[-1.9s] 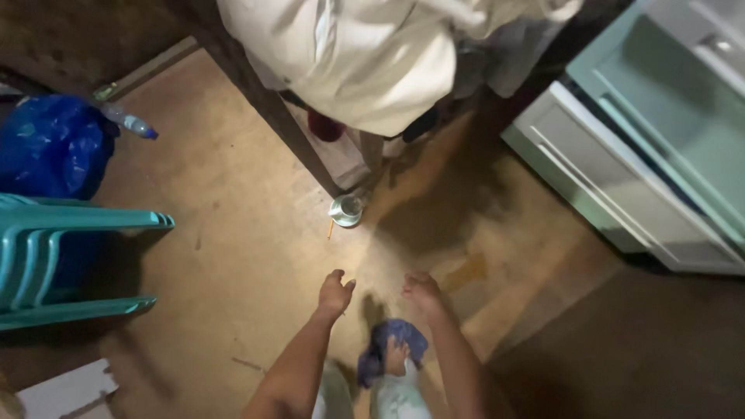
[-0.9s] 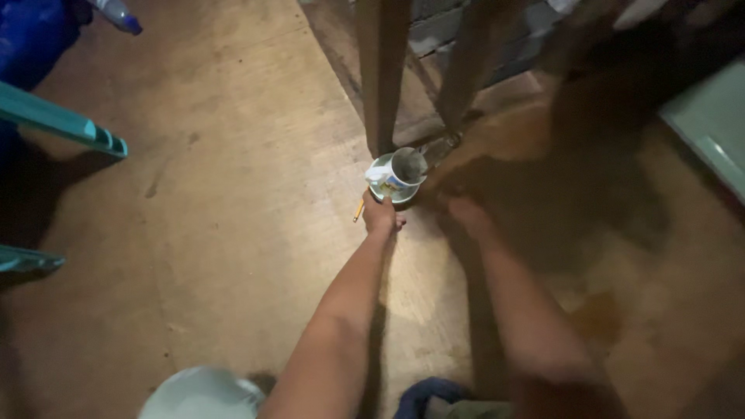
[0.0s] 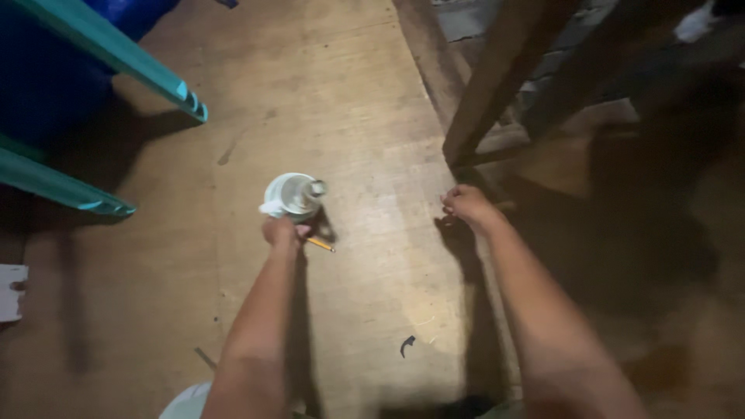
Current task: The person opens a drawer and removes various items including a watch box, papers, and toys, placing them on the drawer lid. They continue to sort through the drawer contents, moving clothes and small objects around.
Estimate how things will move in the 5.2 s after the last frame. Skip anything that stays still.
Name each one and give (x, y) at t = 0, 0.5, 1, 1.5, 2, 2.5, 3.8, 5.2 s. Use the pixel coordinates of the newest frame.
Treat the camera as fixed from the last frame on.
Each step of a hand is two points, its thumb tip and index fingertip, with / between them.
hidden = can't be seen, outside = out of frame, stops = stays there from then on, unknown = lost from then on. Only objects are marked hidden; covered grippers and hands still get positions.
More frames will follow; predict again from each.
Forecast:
white mug on saucer with glass bottle: (293, 197) (191, 184) (381, 282) (381, 282) (381, 282) (381, 282) hidden hidden
yellow pencil: (319, 243) (284, 270) (284, 270) (284, 270) (284, 270) hidden hidden hidden
left hand: (285, 210)/(286, 207) (207, 204)/(204, 199) (254, 216)/(248, 215) (429, 265)/(432, 255) (510, 286)/(514, 277) (579, 300)/(583, 295) outside unknown
right hand: (443, 198)/(445, 201) (463, 208)/(465, 209) (421, 232)/(424, 234) (490, 326)/(508, 316) (609, 409)/(603, 415) outside unknown

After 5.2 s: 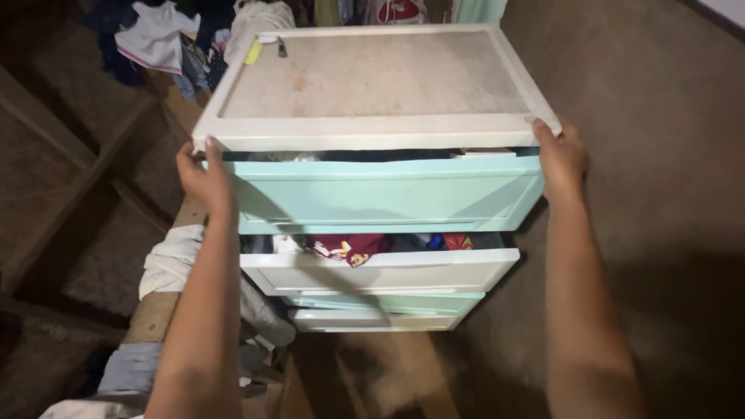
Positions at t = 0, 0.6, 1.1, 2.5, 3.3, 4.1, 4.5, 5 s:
mint green plastic drawer: (382, 193) (388, 230) (375, 284) (388, 306) (384, 318) stops
white cardboard box with hinged lid: (487, 152) (487, 152) (487, 152) (487, 152) (487, 152) (534, 221) (525, 216) (505, 220)
left hand: (207, 142)/(194, 144) (188, 202)/(200, 214) (178, 253)/(166, 242) (306, 310)/(310, 279) (461, 281)/(486, 244) (472, 256)/(504, 198) (478, 273)/(516, 226) (487, 267)/(506, 222)
right hand: (537, 125)/(549, 118) (577, 187)/(573, 194) (565, 239)/(583, 230) (461, 325)/(448, 293) (549, 270)/(537, 241) (545, 280)/(532, 218) (536, 277)/(528, 211) (521, 259)/(497, 207)

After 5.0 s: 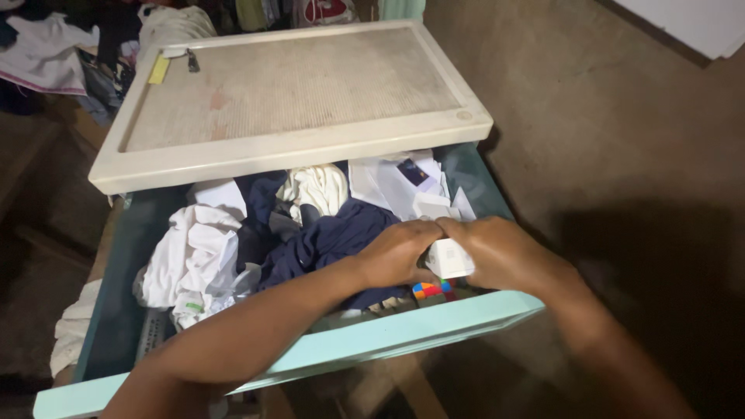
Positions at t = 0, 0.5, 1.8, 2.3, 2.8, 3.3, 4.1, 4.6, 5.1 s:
white cardboard box with hinged lid: (445, 247) (482, 210) (334, 95) (325, 82) (323, 88) stops
bunch of purple-bordered photos: hidden hidden (411, 185) (411, 185) (411, 185) (411, 185) (428, 187) (378, 175) (375, 169)
left hand: (437, 282)/(449, 231) (418, 230)/(412, 145) (295, 116)/(274, 88) (288, 119)/(273, 95) (285, 123)/(275, 99) (287, 123)/(277, 94) (334, 126)/(330, 98) (358, 167)/(367, 166) (358, 177)/(356, 153)
right hand: (469, 270)/(438, 218) (551, 254)/(500, 183) (374, 97)/(379, 59) (392, 24)/(397, 25) (402, 60)/(441, 32) (418, 161)/(421, 164) (432, 184)/(419, 181) (402, 176)/(364, 168) (402, 194)/(380, 151)

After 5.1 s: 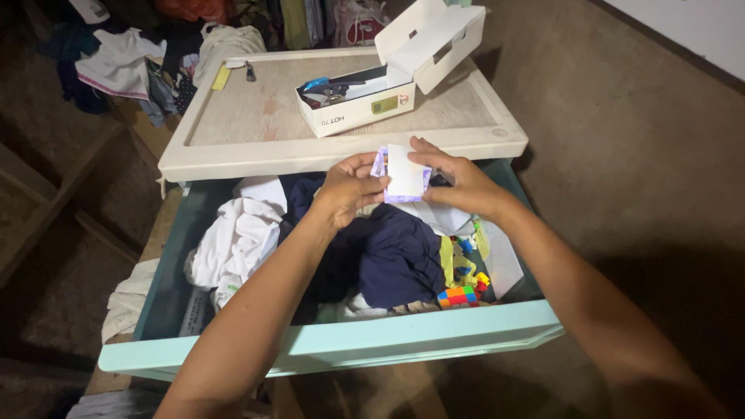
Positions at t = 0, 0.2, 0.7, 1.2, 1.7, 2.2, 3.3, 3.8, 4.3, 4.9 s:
bunch of purple-bordered photos: (402, 173) (402, 174) (406, 164) (408, 172) (413, 179) (415, 180) (413, 164) (376, 40) (374, 84) hidden
left hand: (386, 181)/(386, 160) (388, 178)/(388, 160) (383, 176)/(379, 163) (383, 176)/(380, 165) (395, 180)/(394, 166) (407, 188)/(403, 176) (395, 164)/(399, 160) (353, 135)/(344, 116) (344, 139)/(337, 121) (379, 163)/(374, 149)
right hand: (425, 198)/(408, 158) (405, 201)/(409, 152) (451, 146)/(453, 137) (442, 168)/(449, 146) (430, 171)/(431, 158) (431, 159)/(436, 153) (429, 168)/(428, 155) (391, 40)/(391, 25) (380, 66)/(375, 57) (436, 206)/(449, 194)

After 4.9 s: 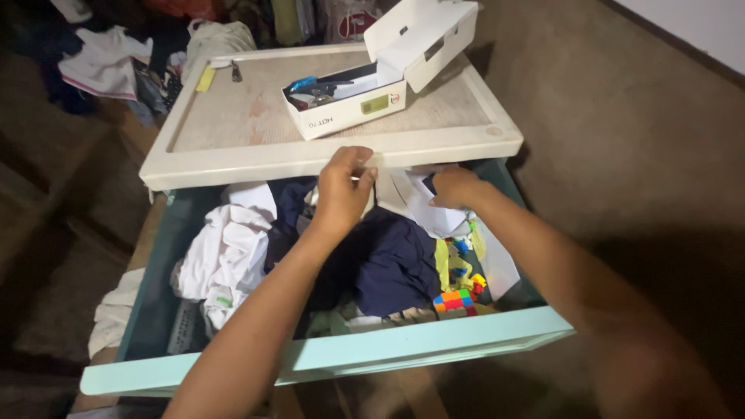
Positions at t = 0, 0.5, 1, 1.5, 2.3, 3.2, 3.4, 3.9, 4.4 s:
single dark photo with pale border: (432, 184) (431, 189) (427, 192) (428, 193) (420, 186) (364, 83) hidden hidden hidden
dark blue wristwatch: (322, 90) (322, 90) (322, 90) (322, 90) (322, 90) (322, 90) (315, 89) (315, 70) (329, 66)
left hand: (374, 170)/(368, 154) (375, 179)/(372, 163) (373, 183)/(370, 168) (373, 182)/(370, 166) (372, 181)/(368, 166) (324, 162)/(318, 135) (324, 162)/(320, 136) (320, 163)/(314, 138) (320, 168)/(318, 138)
right hand: (434, 208)/(447, 195) (429, 207)/(440, 190) (427, 211)/(436, 190) (426, 211)/(433, 198) (421, 210)/(416, 191) (351, 71)/(351, 50) (330, 90)/(331, 75) (343, 50)/(338, 52) (350, 15)/(346, 15)

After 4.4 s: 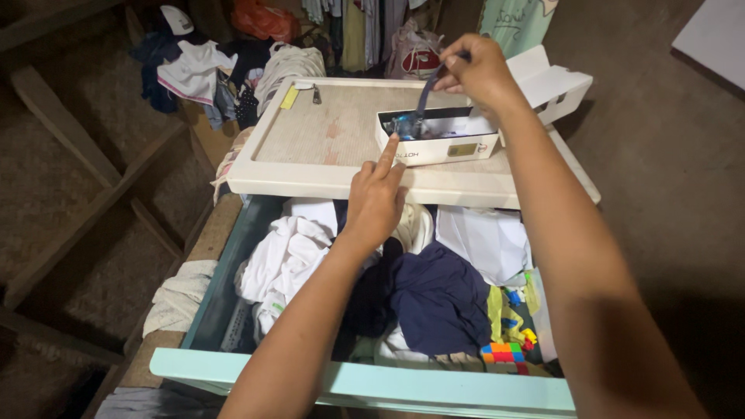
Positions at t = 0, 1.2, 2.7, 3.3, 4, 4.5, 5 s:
dark blue wristwatch: (424, 102) (435, 133) (435, 133) (435, 133) (439, 132) (444, 96) (445, 107)
silver blister pack and small blue item: (403, 126) (403, 126) (421, 87) (417, 91) (397, 134) stops
right hand: (448, 58)/(444, 58) (463, 88)/(484, 50) (425, 96)/(417, 88) (423, 102)/(422, 101) (448, 137)/(443, 123) (463, 108)/(460, 84) (467, 120)/(465, 96)

